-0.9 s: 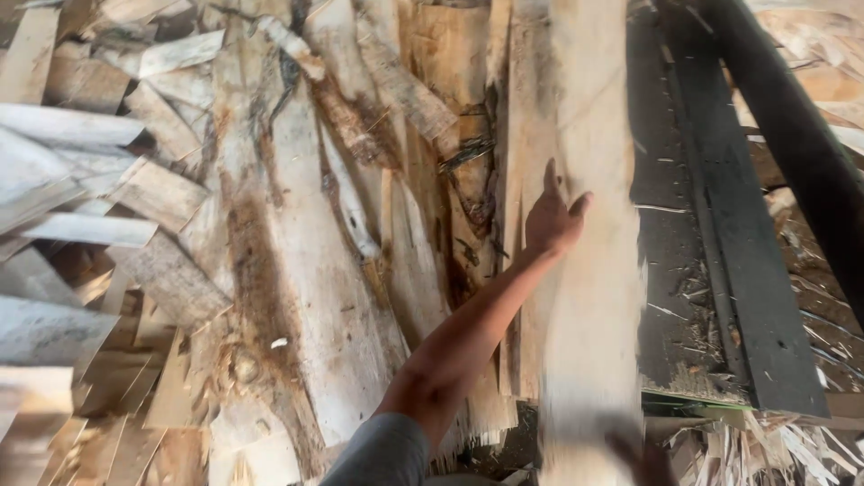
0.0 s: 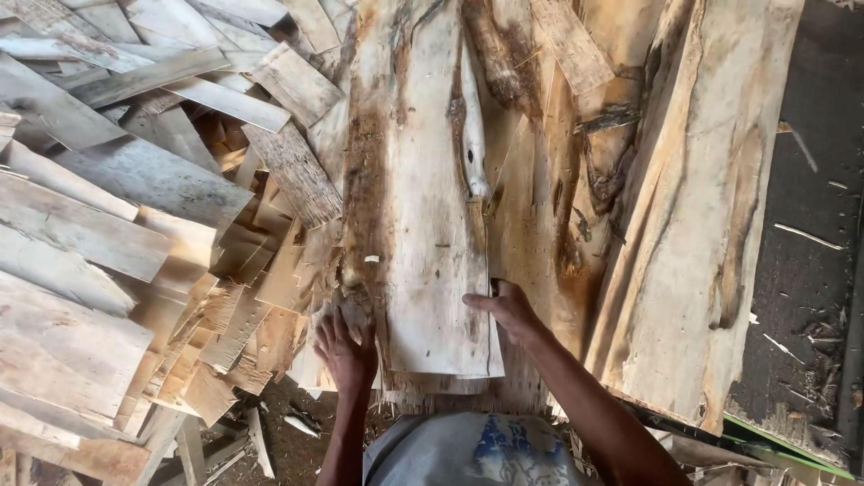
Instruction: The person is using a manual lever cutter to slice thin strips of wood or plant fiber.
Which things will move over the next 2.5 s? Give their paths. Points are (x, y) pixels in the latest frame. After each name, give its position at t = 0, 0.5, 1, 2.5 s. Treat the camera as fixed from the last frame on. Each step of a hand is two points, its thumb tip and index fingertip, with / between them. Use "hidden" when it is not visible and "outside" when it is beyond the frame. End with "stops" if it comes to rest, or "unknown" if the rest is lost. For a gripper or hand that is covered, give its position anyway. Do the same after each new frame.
tapered brown-stained wood veneer sheets: (419, 169) (423, 179) (424, 195) (740, 291)
left hand: (372, 320)/(331, 304) (390, 314)/(365, 304) (415, 323)/(407, 324) (589, 344)/(577, 338)
right hand: (468, 298)/(493, 271) (472, 288)/(499, 266) (465, 305)/(501, 264) (653, 401)/(653, 395)

